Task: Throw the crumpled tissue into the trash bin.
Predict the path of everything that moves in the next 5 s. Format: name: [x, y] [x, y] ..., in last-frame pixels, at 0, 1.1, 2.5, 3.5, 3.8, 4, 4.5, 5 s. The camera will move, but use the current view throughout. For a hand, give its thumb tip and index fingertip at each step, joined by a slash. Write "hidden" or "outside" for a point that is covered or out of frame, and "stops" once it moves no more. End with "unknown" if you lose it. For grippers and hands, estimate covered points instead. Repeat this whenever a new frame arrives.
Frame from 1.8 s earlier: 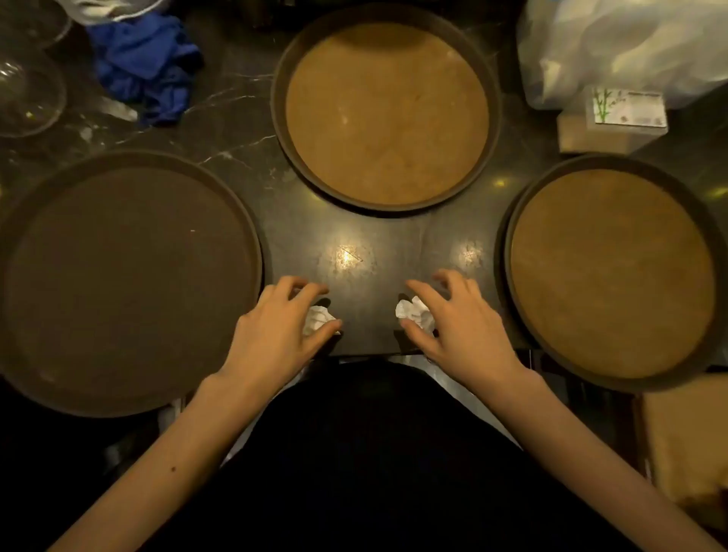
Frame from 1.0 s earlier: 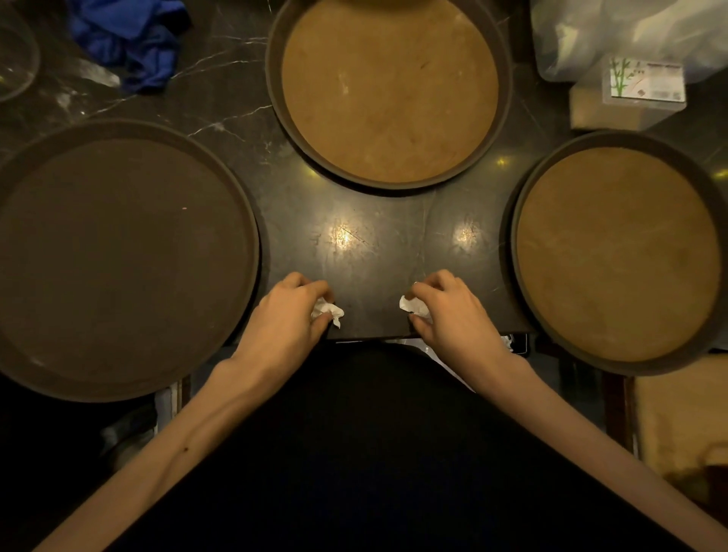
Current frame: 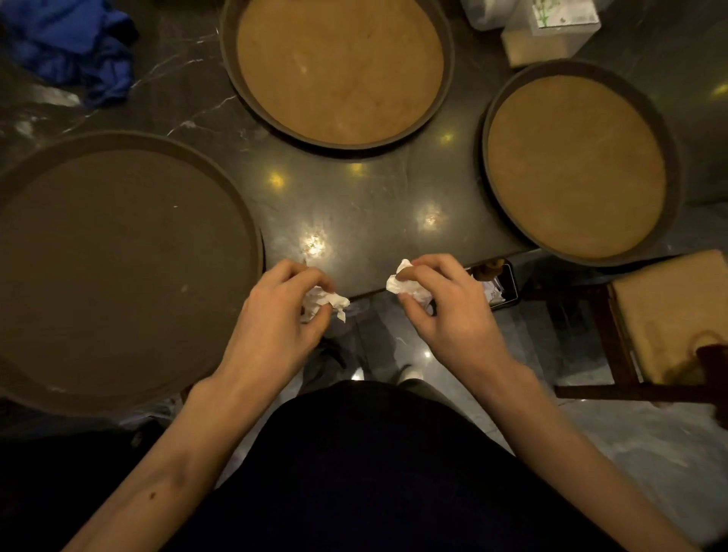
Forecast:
crumpled white tissue: [325, 303] outside [723, 460] [531, 315] [509, 306] [496, 299] [483, 290] [484, 289]
crumpled white tissue: [407, 286] outside outside [565, 323] [527, 307] [511, 299] [502, 289] [520, 294]
left hand: [329, 306]/[335, 293] outside [719, 455]/[709, 441] [532, 319]/[523, 309] [510, 306]/[502, 298] [496, 298]/[490, 293] [485, 292]/[476, 286] [495, 302]/[487, 296]
right hand: [402, 295]/[398, 279] outside/[675, 550] outside [559, 328]/[558, 315] [524, 311]/[522, 302] [507, 302]/[507, 295] [499, 291]/[497, 286] [530, 309]/[526, 297]

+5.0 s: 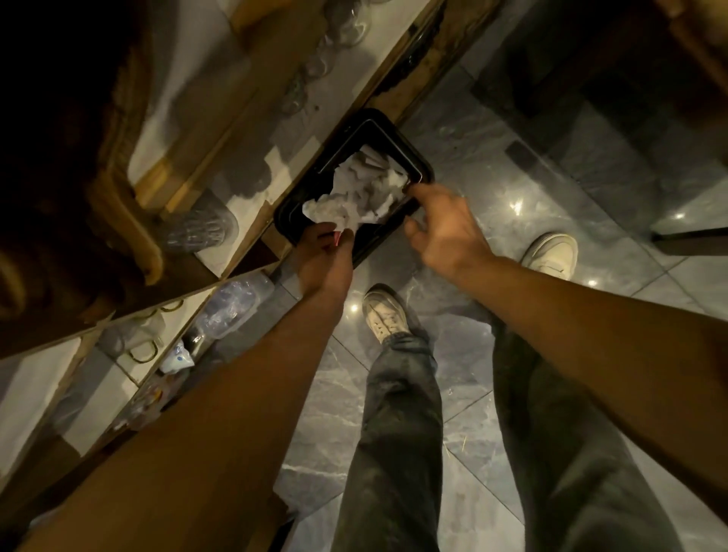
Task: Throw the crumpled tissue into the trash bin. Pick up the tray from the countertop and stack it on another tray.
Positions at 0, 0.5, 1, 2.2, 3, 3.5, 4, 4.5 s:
left hand: [346, 236]/[334, 229] [384, 315]/[362, 288] outside unknown
right hand: [412, 215]/[403, 188] [466, 315]/[430, 254] outside unknown

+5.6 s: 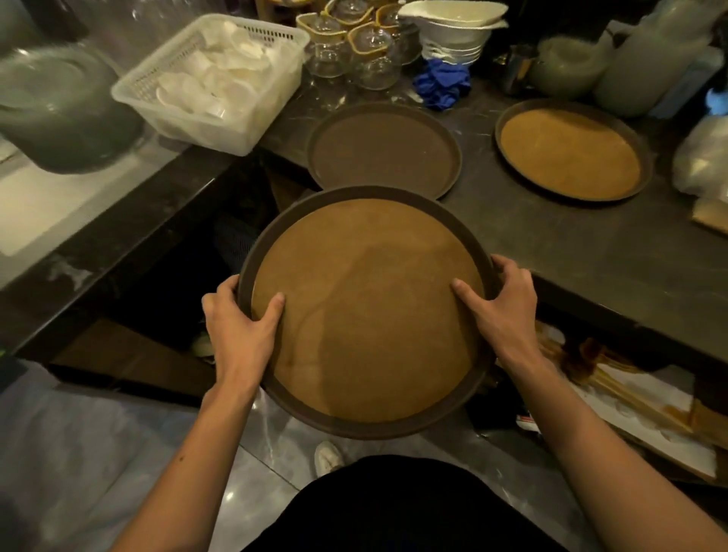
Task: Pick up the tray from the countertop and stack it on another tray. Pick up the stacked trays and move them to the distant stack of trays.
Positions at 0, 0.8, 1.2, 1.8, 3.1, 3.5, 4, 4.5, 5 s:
round tray with tan liner: [369, 310] [370, 228] [387, 203] [379, 182] [381, 184] [381, 185] [381, 185] [360, 172] [360, 172]
left hand: [281, 291]/[238, 274] [299, 190]/[267, 176] [328, 162]/[299, 149] [329, 141]/[303, 130] [336, 147]/[316, 124] [344, 150]/[321, 124] [344, 148]/[322, 123] [403, 136]/[389, 110] [523, 129]/[513, 105]
right hand: [455, 279]/[488, 252] [440, 192]/[472, 180] [453, 168]/[478, 163] [433, 150]/[459, 148] [434, 154]/[456, 140] [427, 155]/[451, 145] [428, 154]/[456, 139] [487, 153]/[506, 136] [613, 151]/[643, 137]

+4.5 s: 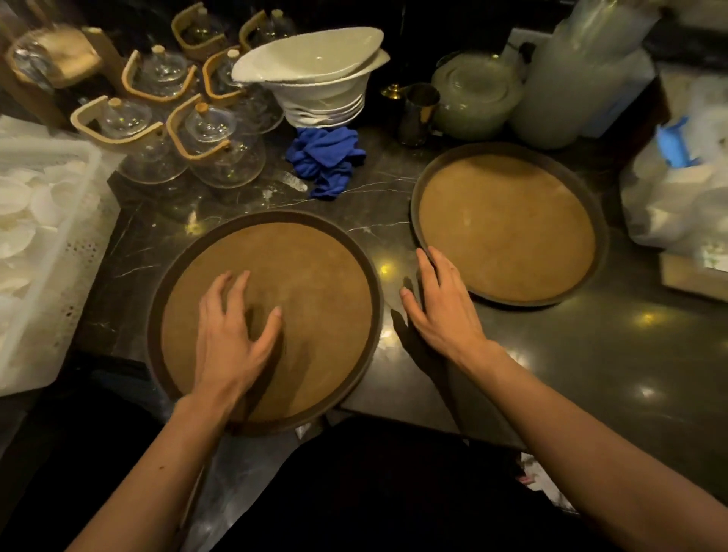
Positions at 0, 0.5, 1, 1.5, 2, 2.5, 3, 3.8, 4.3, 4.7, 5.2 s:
round tray with tan liner: [507, 225] [507, 225] [507, 225] [504, 227] [515, 241] [555, 261] [404, 311] [238, 341] [275, 325] stops
left hand: [285, 308]/[253, 268] [450, 248]/[428, 208] [446, 204]/[420, 173] [451, 202]/[420, 180] [455, 206]/[417, 178] [473, 214]/[430, 169] [295, 257]/[248, 205] [131, 335]/[81, 314] [186, 326]/[138, 313] [187, 328]/[146, 307] [177, 323]/[143, 315]
right hand: [411, 287]/[429, 250] [570, 247]/[599, 217] [591, 231]/[629, 212] [581, 231]/[609, 229] [611, 246]/[637, 242] [695, 274]/outside [551, 326]/[609, 304] [343, 299]/[381, 271] [360, 281]/[382, 259] [360, 282]/[378, 262] [356, 277]/[378, 257]

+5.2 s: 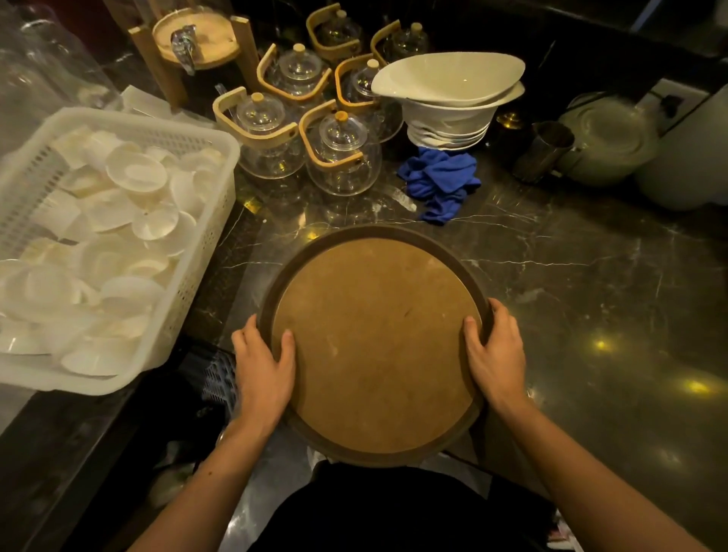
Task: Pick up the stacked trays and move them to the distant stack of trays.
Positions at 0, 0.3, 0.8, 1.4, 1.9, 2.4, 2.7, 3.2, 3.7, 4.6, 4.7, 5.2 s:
round tray with tan liner: [377, 344] [374, 344] [372, 343] [376, 380] outside outside hidden hidden hidden hidden hidden hidden
left hand: [288, 330]/[253, 314] [288, 325]/[252, 312] [288, 326]/[254, 314] [274, 370]/[234, 350] outside unknown
right hand: [469, 316]/[491, 297] [468, 315]/[490, 298] [468, 314]/[491, 298] [485, 339]/[510, 311] [458, 413]/[451, 381] outside unknown

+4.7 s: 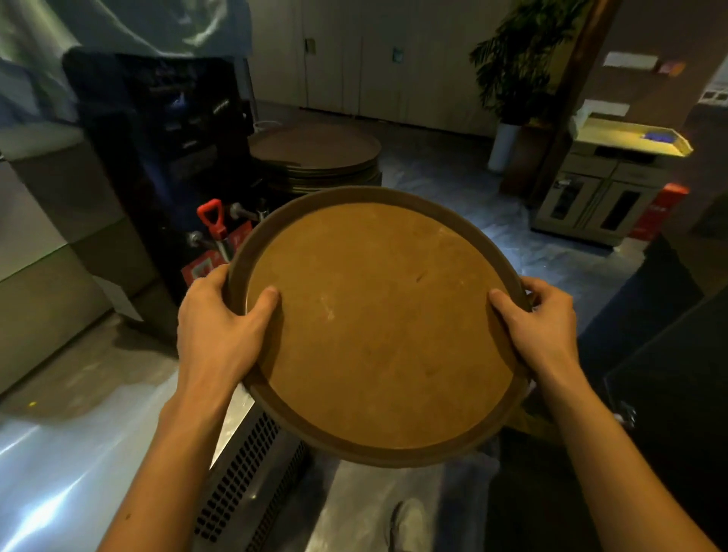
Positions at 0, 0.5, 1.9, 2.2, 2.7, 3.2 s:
round tray with tan liner: [380, 324] [405, 209] [331, 147] [330, 150] [327, 151] [320, 145]
left hand: [279, 284]/[248, 260] [334, 175]/[316, 172] [285, 145]/[280, 147] [283, 152]/[278, 146] [285, 156]/[287, 149] [288, 154]/[264, 153]
right hand: [492, 287]/[505, 273] [463, 176]/[469, 172] [344, 121]/[341, 115] [344, 122]/[338, 117] [346, 124]/[341, 123] [371, 129]/[364, 128]

